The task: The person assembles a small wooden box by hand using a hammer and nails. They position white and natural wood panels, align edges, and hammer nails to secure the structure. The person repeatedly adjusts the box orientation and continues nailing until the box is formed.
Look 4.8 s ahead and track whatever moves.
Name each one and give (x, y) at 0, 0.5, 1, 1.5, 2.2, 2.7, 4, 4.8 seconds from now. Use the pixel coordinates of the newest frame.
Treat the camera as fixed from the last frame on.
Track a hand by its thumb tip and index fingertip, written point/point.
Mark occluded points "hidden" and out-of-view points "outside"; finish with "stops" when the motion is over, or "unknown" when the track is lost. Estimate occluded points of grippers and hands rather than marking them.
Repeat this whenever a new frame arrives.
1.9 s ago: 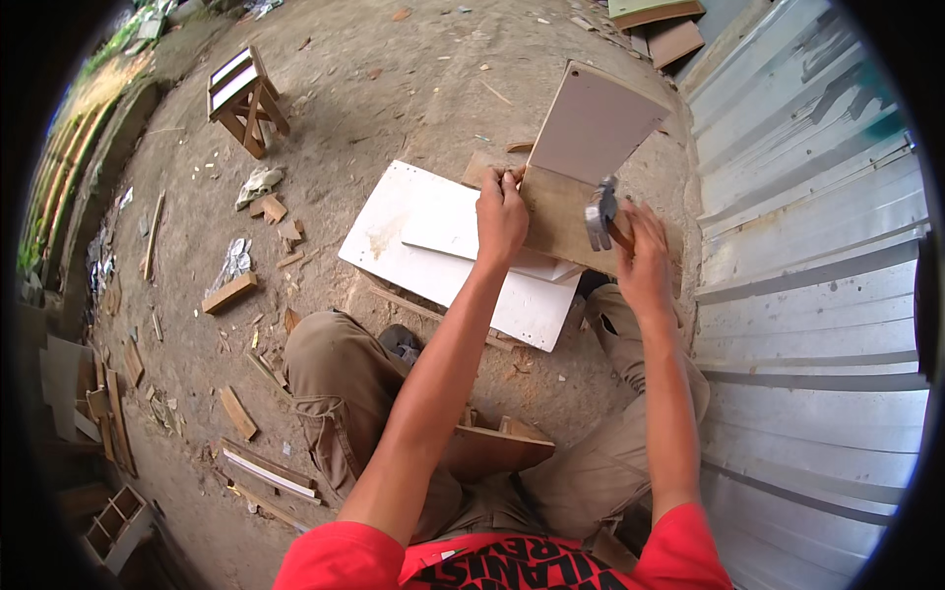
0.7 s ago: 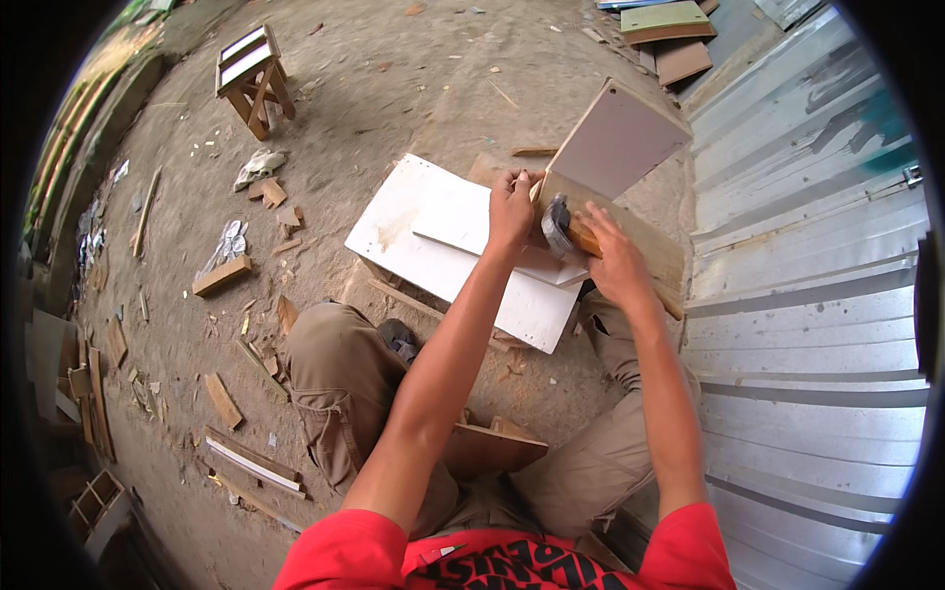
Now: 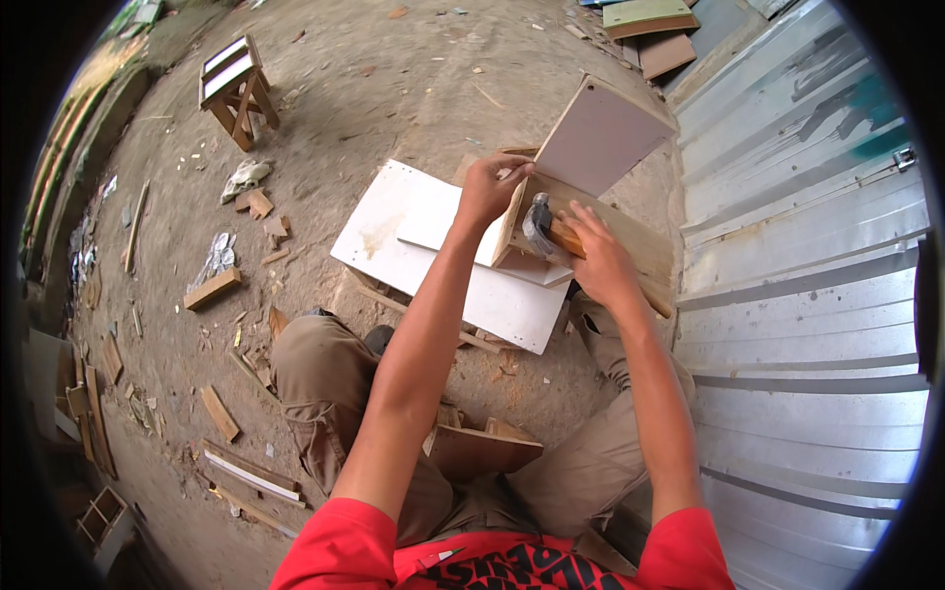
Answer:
claw hammer with wooden handle: (567, 239) (563, 239) (560, 239) (564, 240) (569, 241) (570, 238) (571, 189) (574, 187)

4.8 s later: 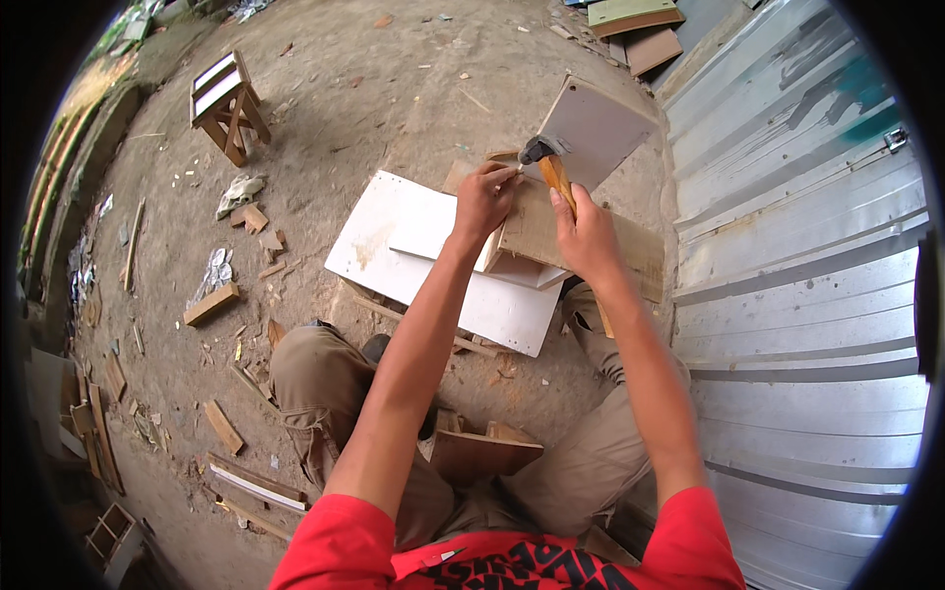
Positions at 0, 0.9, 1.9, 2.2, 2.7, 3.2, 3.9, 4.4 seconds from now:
claw hammer with wooden handle: (560, 189) (600, 321) (606, 325) (561, 287) (525, 222) (512, 205) (474, 212) (539, 213)
box of white and natural wood panels: (536, 214) (547, 218) (482, 193) (444, 271) (473, 269) (468, 276) (447, 292) (436, 303)
left hand: (520, 179)/(519, 171) (555, 128)/(545, 139) (493, 70)/(449, 95) (393, 164)/(369, 144) (506, 296)/(385, 213) (489, 342)/(374, 252) (353, 265)/(369, 235) (470, 347)/(487, 331)
right hand: (554, 194)/(564, 211) (582, 312)/(580, 320) (591, 314)/(583, 326) (547, 274)/(535, 282) (497, 232)/(493, 216) (492, 235)/(488, 215) (462, 250)/(471, 224) (529, 233)/(533, 234)

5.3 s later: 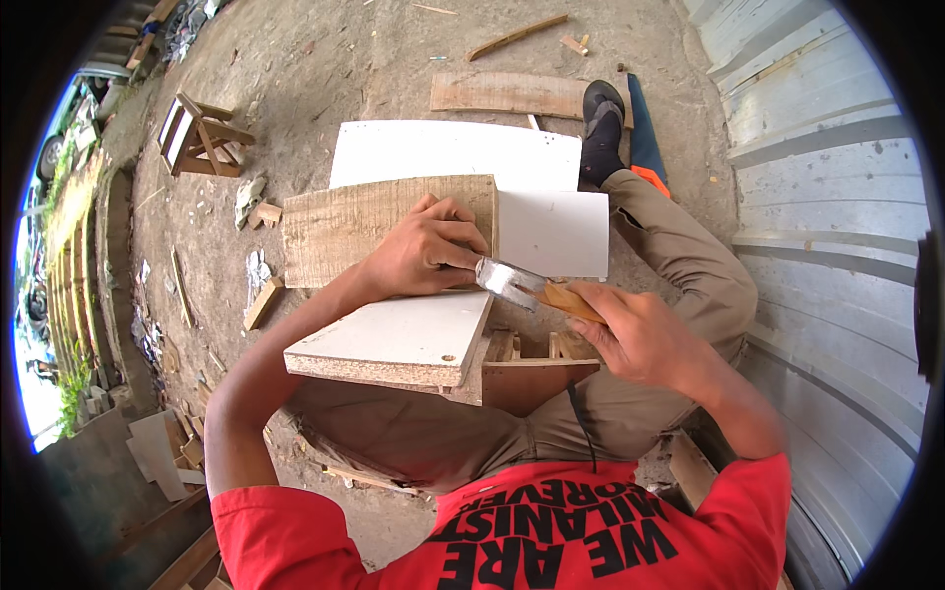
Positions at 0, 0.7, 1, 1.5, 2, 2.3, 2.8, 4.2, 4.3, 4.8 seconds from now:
claw hammer with wooden handle: (560, 298) (579, 287) (568, 292) (558, 297) (562, 273) (563, 280) (563, 312) (577, 286) (567, 292) (494, 224)
left hand: (470, 283)/(477, 272) (464, 208)/(450, 163) (471, 203)/(444, 170) (476, 204)/(446, 174) (478, 201)/(443, 172) (480, 201)/(444, 170) (476, 200)/(447, 167) (476, 205)/(448, 169) (474, 205)/(448, 168) (463, 213)/(447, 176)
right hand: (576, 329)/(575, 289) (594, 324)/(596, 284) (585, 328)/(585, 289) (584, 332)/(583, 295) (590, 329)/(584, 287) (602, 333)/(599, 285) (602, 342)/(593, 299) (597, 334)/(601, 297) (584, 335)/(592, 303) (488, 284)/(500, 261)

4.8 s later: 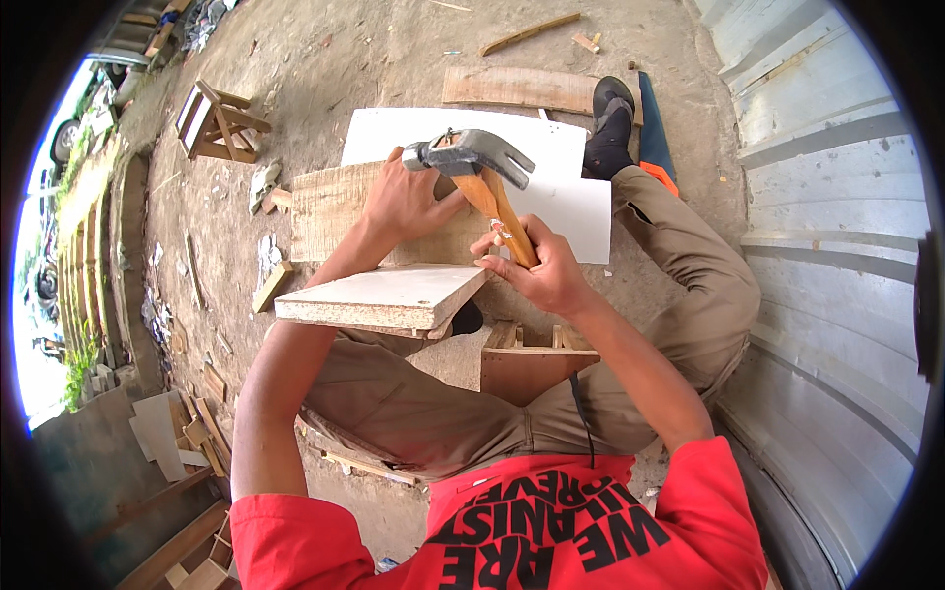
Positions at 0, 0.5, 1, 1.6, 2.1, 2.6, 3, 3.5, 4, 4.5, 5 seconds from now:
claw hammer with wooden handle: (495, 204) (496, 233) (451, 258) (482, 256) (510, 221) (555, 279) (555, 287) (558, 297) (561, 295) (559, 292) (547, 303)
left hand: (467, 195)/(452, 160) (472, 195)/(455, 162) (478, 190)/(455, 157) (484, 202)/(455, 162) (474, 187)/(456, 161) (476, 177)/(455, 154) stops
right hand: (486, 262)/(499, 240) (488, 266)/(496, 248) (484, 268)/(483, 240) (482, 271)/(494, 244) (528, 273)/(530, 240) (601, 326)/(597, 282) (600, 328)/(596, 287) (589, 339)/(591, 299) (589, 342)/(592, 303) (584, 337)/(588, 300) (580, 342)/(581, 311)

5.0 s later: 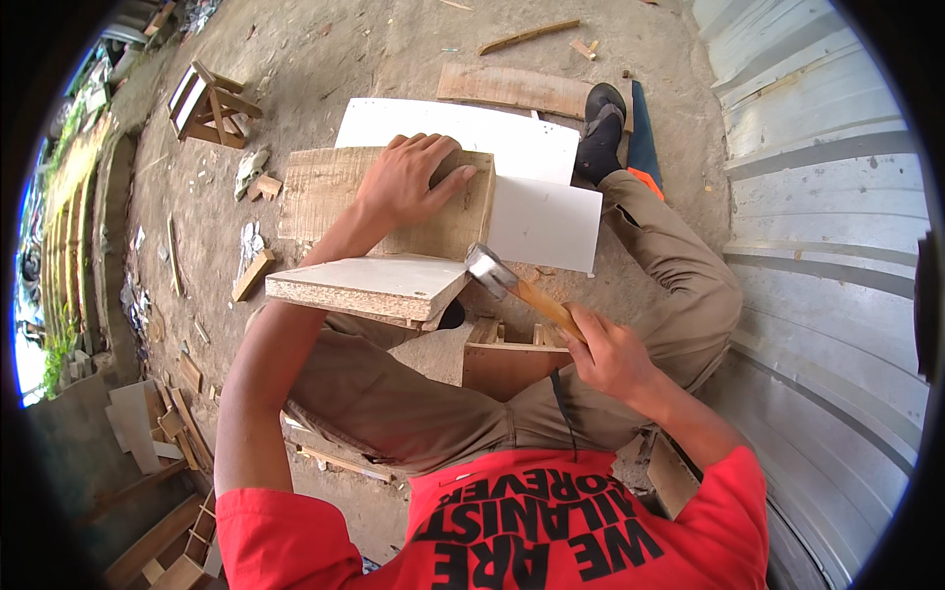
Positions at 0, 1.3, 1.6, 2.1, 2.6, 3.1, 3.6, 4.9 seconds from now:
claw hammer with wooden handle: (534, 296) (538, 288) (532, 295) (552, 259) (610, 271) (707, 281) (705, 265) (613, 224)
box of white and natural wood panels: (434, 232) (434, 225) (434, 228) (435, 228) (421, 271) (269, 454) (304, 429) (438, 168)
left hand: (471, 170)/(450, 148) (469, 168)/(452, 149) (462, 162)/(453, 152) (464, 155)/(450, 154) (438, 257)/(396, 242) outside/(313, 543) (403, 589)/(363, 553) (428, 169)/(416, 147)
right hand: (566, 337)/(569, 305) (565, 336)/(570, 300) (561, 340)/(564, 306) (569, 311)/(575, 287) (591, 288)/(594, 291) (688, 284)/(660, 277) (686, 264)/(663, 269) (589, 232)/(591, 229)

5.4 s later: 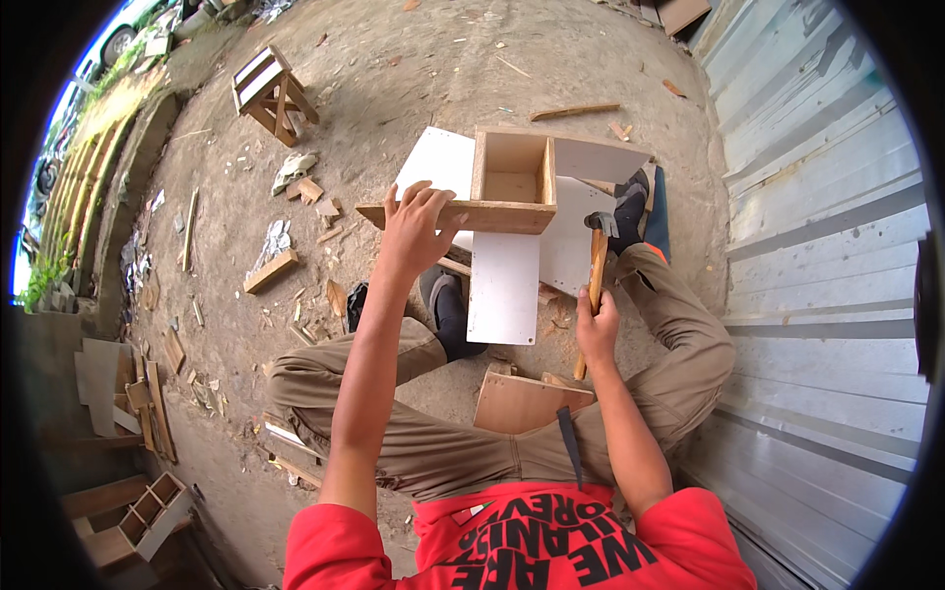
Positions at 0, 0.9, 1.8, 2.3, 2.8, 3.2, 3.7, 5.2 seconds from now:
claw hammer with wooden handle: (596, 276) (595, 275) (594, 271) (642, 263) (626, 283) (658, 218) (635, 247) (616, 144)
box of white and natural wood panels: (509, 204) (510, 202) (518, 194) (512, 162) (480, 131) (529, 195) (552, 224) (563, 231)
left hand: (458, 217)/(449, 195) (367, 192)/(371, 194) (497, 282)/(486, 297) (442, 229)/(418, 241) (369, 158)/(351, 167) (399, 164)/(365, 175) (471, 190)/(453, 184) (534, 116)/(531, 116)
right hand: (582, 290)/(583, 296) (576, 288)/(580, 295) (575, 282)/(577, 289) (631, 301)/(630, 284) (614, 336)/(620, 313) (598, 266)/(636, 229) (596, 286)/(617, 274) (624, 158)/(600, 138)

